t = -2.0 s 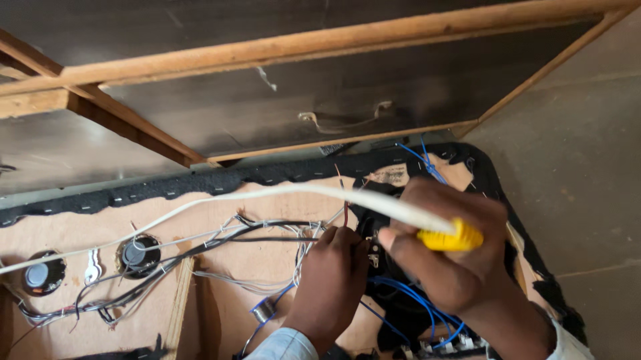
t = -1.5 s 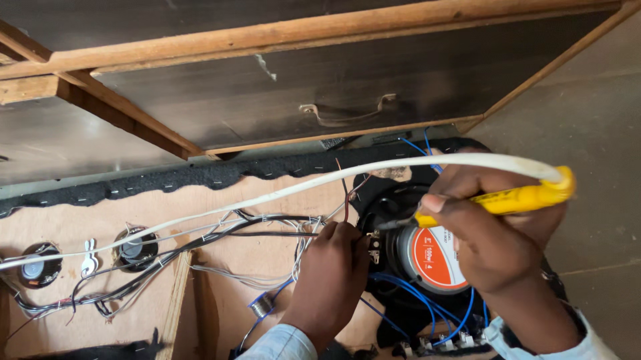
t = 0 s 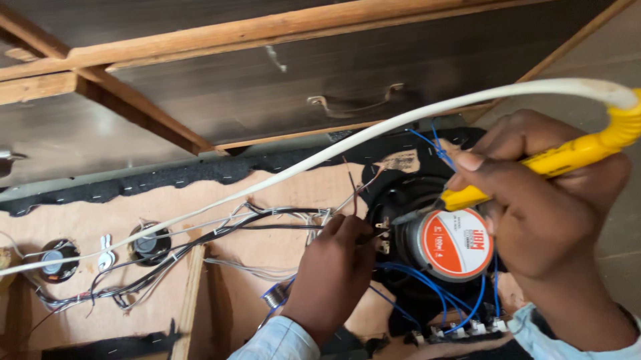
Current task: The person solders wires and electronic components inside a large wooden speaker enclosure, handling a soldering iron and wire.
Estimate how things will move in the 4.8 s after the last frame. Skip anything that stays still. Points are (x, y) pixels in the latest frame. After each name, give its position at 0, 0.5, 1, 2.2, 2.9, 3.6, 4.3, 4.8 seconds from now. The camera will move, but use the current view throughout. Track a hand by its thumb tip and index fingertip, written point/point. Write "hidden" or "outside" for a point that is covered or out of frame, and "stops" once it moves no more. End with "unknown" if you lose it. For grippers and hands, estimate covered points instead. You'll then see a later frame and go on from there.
yellow soldering iron: (526, 170) (509, 163) (531, 200) outside (507, 240) (562, 109) (483, 115) (482, 117)
blue spool of solder wire: (274, 296) (274, 296) hidden outside (375, 320) hidden hidden hidden
thin grey speaker wire: (377, 234) (359, 253) hidden (375, 241) (375, 241) (375, 241) (388, 231) (390, 230)
left hand: (376, 243)/(368, 233) (343, 251)/(349, 239) (317, 236)/(320, 231) outside/(312, 338) (362, 317)/(402, 293) (368, 228)/(368, 224) (387, 237)/(375, 244) (388, 237)/(372, 247)
right hand: (465, 161)/(463, 158) (466, 144)/(480, 166) (516, 167)/(519, 174) outside/(586, 337) (448, 261)/(461, 234) (523, 111)/(515, 111) (463, 95)/(467, 121) (459, 99)/(464, 125)

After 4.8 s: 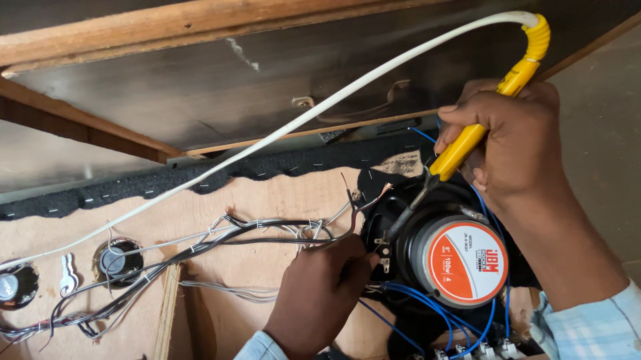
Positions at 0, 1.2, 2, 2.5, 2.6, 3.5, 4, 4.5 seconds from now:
yellow soldering iron: (481, 127) (475, 136) (472, 136) stops
left hand: (375, 260)/(358, 270) (376, 257)/(361, 266) (373, 257)/(362, 265) (359, 266)/(356, 253) (360, 261)/(354, 250) (362, 254)/(350, 252) (361, 255)/(350, 251) (361, 254)/(351, 246)
right hand: (455, 105)/(460, 136) (441, 126)/(447, 151) (434, 134)/(442, 159) (431, 131)/(439, 158) (428, 136)/(434, 157) (428, 133)/(434, 158) (430, 130)/(439, 156) (423, 133)/(429, 152)

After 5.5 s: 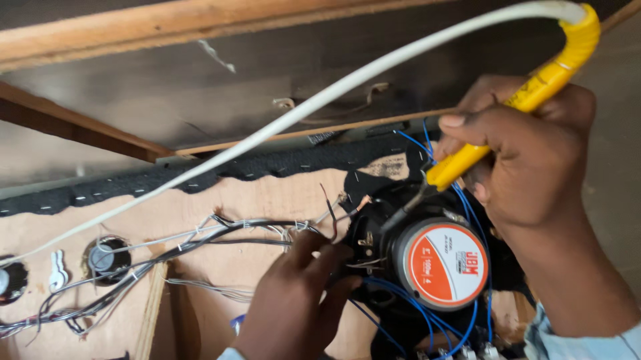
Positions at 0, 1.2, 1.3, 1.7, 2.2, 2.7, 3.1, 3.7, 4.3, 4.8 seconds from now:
yellow soldering iron: (496, 128) (480, 134) (476, 137) (475, 138) (472, 144) (497, 173) (481, 175) (477, 180) (473, 200) (481, 189)
thin grey speaker wire: (363, 264) (363, 252) (363, 250) (364, 249) (365, 250) (364, 247) (363, 247) (361, 248) (364, 240) (365, 246)
left hand: (350, 283)/(344, 261) (362, 257)/(348, 261) (362, 255)/(350, 262) (362, 253)/(352, 256) (360, 257)/(352, 259) (360, 255)/(352, 258) (363, 253)/(352, 258) (361, 253)/(352, 259) (357, 253)/(353, 250) (359, 259)/(354, 252)
right hand: (449, 124)/(453, 144) (431, 140)/(430, 150) (427, 143)/(426, 153) (426, 146)/(427, 159) (417, 148)/(422, 158) (423, 170)/(436, 177) (416, 176)/(420, 185) (414, 182)/(425, 197) (420, 207)/(426, 211) (420, 204)/(428, 210)

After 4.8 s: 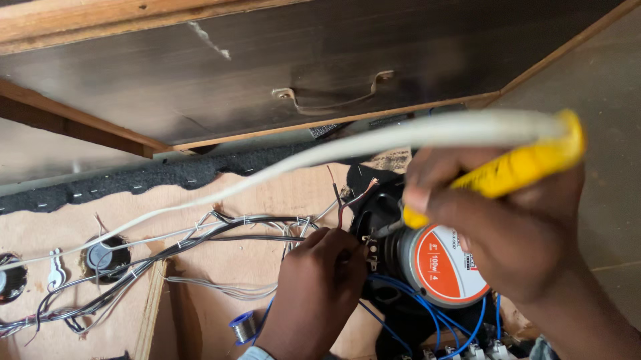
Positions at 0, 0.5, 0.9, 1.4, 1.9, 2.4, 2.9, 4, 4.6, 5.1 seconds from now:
yellow soldering iron: (481, 183) (489, 203) (488, 203) (485, 201) (479, 201) (483, 197) (475, 199) (470, 199) (471, 196) (477, 190)
right hand: (420, 198)/(428, 205) (431, 208)/(430, 208) (429, 213)/(428, 203) (427, 208)/(429, 206) (423, 211)/(428, 203) (424, 206)/(425, 196) (420, 206)/(419, 197) (412, 206)/(419, 197) (398, 209)/(417, 205) (404, 206)/(418, 204)

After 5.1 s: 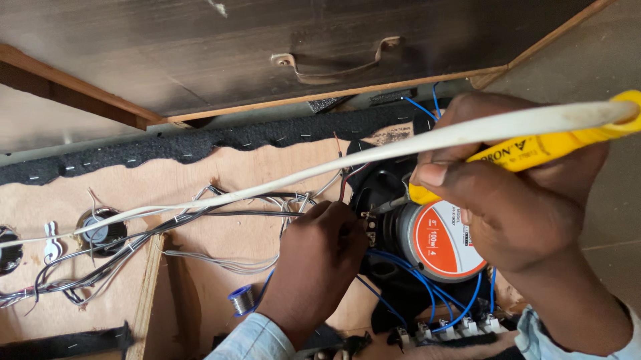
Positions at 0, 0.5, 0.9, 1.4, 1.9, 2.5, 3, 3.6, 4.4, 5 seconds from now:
yellow soldering iron: (501, 157) (492, 162) (492, 162) (493, 163) (534, 157) (543, 152) (552, 148) (550, 147) (543, 147) (543, 147)
right hand: (419, 175)/(435, 171) (412, 177)/(435, 166) (414, 178)/(433, 172) (420, 180)/(440, 176) (453, 163)/(457, 167) (473, 157)/(475, 161) (474, 146)/(478, 146) (475, 149)/(475, 154) (456, 139)/(469, 155) (464, 150)/(472, 150)

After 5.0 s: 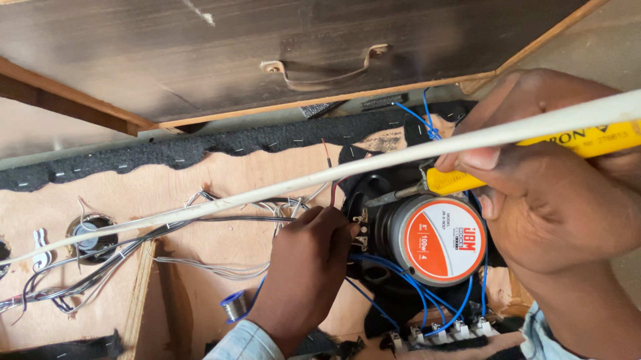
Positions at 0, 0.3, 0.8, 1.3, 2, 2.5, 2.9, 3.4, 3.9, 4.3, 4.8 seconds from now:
yellow soldering iron: (533, 153) (534, 153) (543, 155) (558, 147) (594, 170) outside outside outside outside (523, 112) (517, 105)
blue spool of solder wire: (235, 306) (235, 306) (235, 306) (246, 308) (261, 311) outside hidden outside hidden hidden hidden
thin grey speaker wire: (357, 224) (357, 225) (359, 225) (341, 236) (341, 236) (341, 236) (341, 236) (341, 236) (341, 236) (341, 236) hidden
left hand: (352, 228)/(344, 232) (352, 228)/(344, 232) (355, 231)/(345, 231) (302, 243)/(287, 225) (283, 328)/(250, 307) outside outside outside (343, 304)/(351, 287) (347, 247)/(342, 239) (342, 244)/(346, 234)
right hand: (456, 156)/(463, 155) (458, 147)/(464, 158) (474, 144)/(497, 159) (476, 163)/(498, 149) (572, 105)/(566, 148) outside/(623, 162) outside outside outside/(592, 112) (503, 53)/(494, 103) (492, 54)/(496, 106)

